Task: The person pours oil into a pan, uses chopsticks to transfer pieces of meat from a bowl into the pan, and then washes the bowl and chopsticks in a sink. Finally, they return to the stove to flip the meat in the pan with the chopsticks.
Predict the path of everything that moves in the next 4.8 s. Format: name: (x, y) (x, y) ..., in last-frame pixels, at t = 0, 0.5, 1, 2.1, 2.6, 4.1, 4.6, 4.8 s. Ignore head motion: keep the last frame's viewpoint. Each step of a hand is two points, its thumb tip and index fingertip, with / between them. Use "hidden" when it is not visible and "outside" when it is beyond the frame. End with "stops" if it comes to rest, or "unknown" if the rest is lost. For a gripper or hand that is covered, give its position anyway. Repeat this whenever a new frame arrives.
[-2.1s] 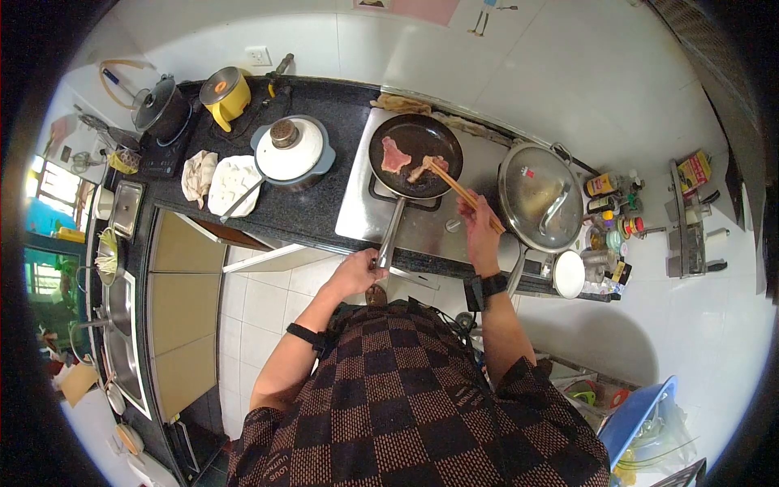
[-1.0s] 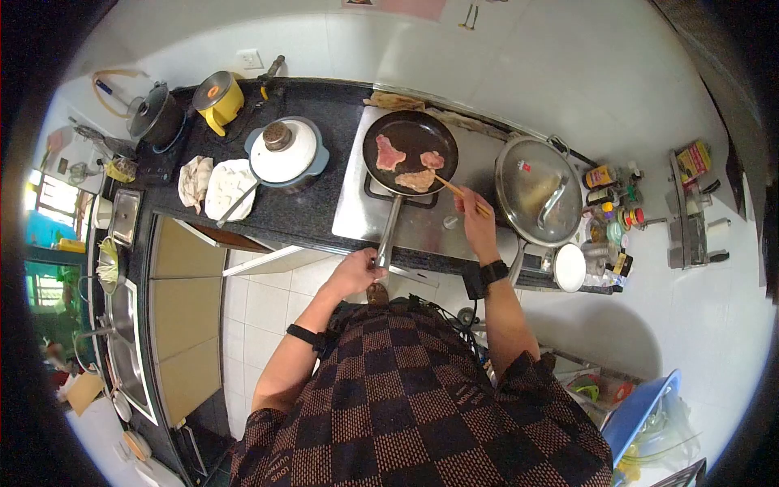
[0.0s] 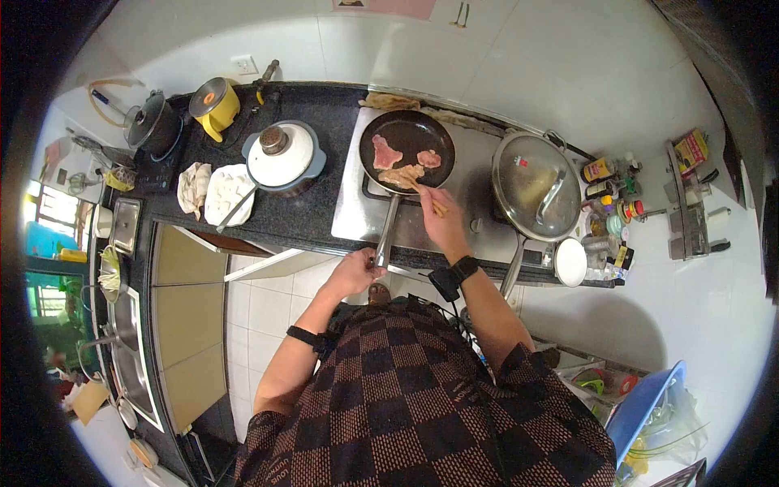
pair of wooden chopsticks: (427, 197) (433, 194) (437, 186) (459, 183) (444, 181) (397, 175) (427, 173) (425, 180)
right hand: (427, 192)/(425, 188) (432, 188)/(433, 185) (435, 182)/(437, 176) (468, 180)/(459, 177) (445, 178)/(445, 173) (398, 171)/(398, 169) (440, 167)/(425, 167) (435, 172)/(424, 176)

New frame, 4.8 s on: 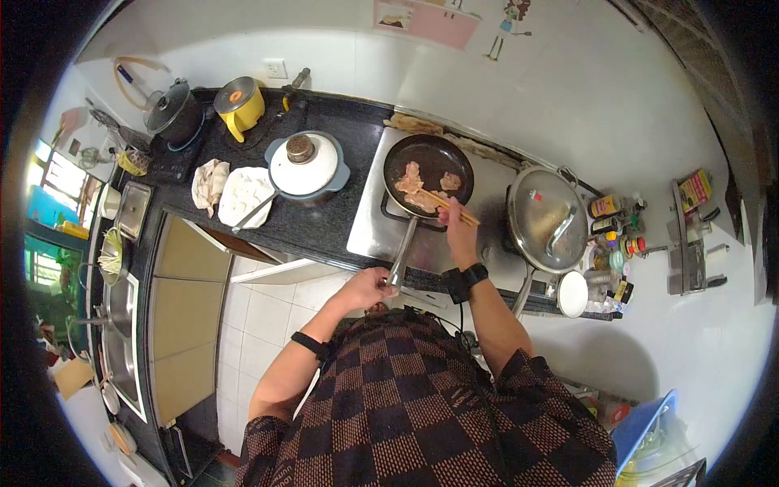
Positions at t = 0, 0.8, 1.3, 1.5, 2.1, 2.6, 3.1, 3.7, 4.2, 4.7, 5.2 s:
pair of wooden chopsticks: (447, 206) (447, 216) (443, 219) (446, 220) (444, 225) (449, 226) (448, 224) (445, 220) (416, 210) (422, 212) (445, 217)
left hand: (397, 291)/(396, 283) (397, 290)/(395, 288) (399, 290)/(397, 285) (399, 290)/(397, 284) (399, 289)/(396, 286) (399, 289)/(396, 286) (376, 274)/(373, 276) (297, 325)/(300, 330) (289, 362)/(294, 368) (276, 354)/(279, 358) (299, 360)/(300, 362)
right hand: (457, 199)/(446, 201) (445, 209)/(446, 211) (441, 215)/(442, 212) (446, 217)/(446, 216) (447, 221)/(447, 218) (449, 224)/(449, 221) (449, 221)/(449, 219) (445, 216)/(444, 214) (413, 207)/(418, 202) (420, 210)/(423, 209) (443, 212)/(445, 209)

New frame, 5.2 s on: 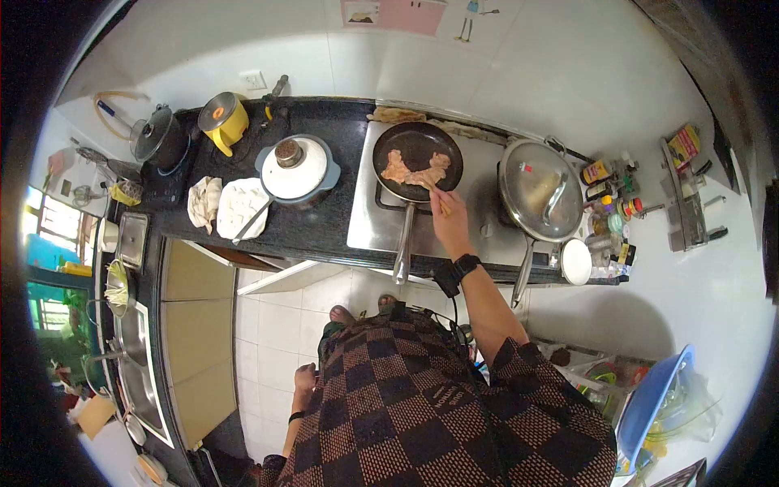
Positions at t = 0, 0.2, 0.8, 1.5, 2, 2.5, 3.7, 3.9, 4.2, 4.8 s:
pair of wooden chopsticks: (438, 200) (441, 200) (444, 203) (450, 199) (460, 185) (459, 183) (445, 190) (448, 195) (457, 183) (451, 200)
long slice of meat: (425, 178) (429, 180) (431, 180) (432, 180) (429, 182) (430, 182) (426, 166) (426, 165) (419, 161) (419, 161)
small round slice of meat: (439, 161) (439, 161) (439, 161) (439, 161) (439, 161) (439, 161) (439, 161) (439, 161) (443, 165) (428, 183)
left hand: (315, 362)/(316, 364) (331, 371)/(327, 371) (332, 366)/(332, 367) (333, 358)/(335, 360) (330, 361)/(333, 363) (332, 367)/(331, 371) (332, 367)/(336, 369) (336, 367)/(335, 367) (333, 360)/(335, 364) (334, 361)/(336, 364)
right hand: (435, 195)/(437, 192) (440, 197)/(443, 192) (445, 198)/(446, 196) (451, 197)/(452, 194) (459, 182)/(457, 178) (460, 177)/(460, 177) (443, 187)/(442, 182) (446, 191)/(447, 186) (452, 181)/(453, 176) (448, 195)/(449, 197)

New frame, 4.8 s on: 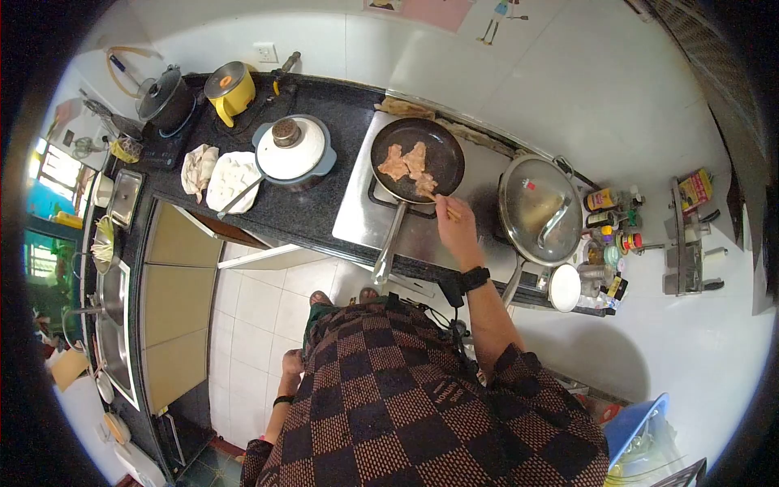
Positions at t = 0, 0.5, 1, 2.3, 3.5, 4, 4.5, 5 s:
pair of wooden chopsticks: (444, 206) (432, 202) (442, 191) (436, 209) (406, 198) (406, 197) (429, 204) (426, 205)
long slice of meat: (415, 159) (415, 159) (428, 162) (439, 164) stops
small round slice of meat: (425, 184) (405, 185) (406, 186) (418, 185) (414, 180) (414, 180) (422, 183) (411, 179)
left hand: (304, 348)/(306, 352) (304, 349)/(302, 350) (303, 349)/(303, 353) (302, 347)/(303, 349) (290, 355)/(293, 359) (293, 349)/(293, 350) stops
right hand: (443, 200)/(444, 202) (434, 195)/(434, 197) (442, 186)/(444, 185) (433, 206)/(435, 201) (405, 195)/(407, 189) (407, 194)/(410, 186) (425, 202)/(427, 197) (424, 200)/(427, 196)

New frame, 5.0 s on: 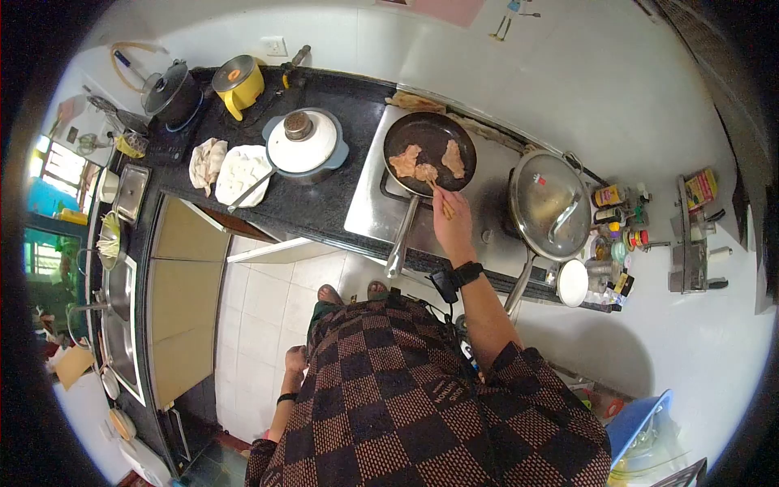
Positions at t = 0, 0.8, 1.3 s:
pair of wooden chopsticks: (439, 198) (421, 194) (442, 197)
right hand: (438, 194)/(441, 190) (419, 188)/(422, 181) (442, 190)/(446, 189)

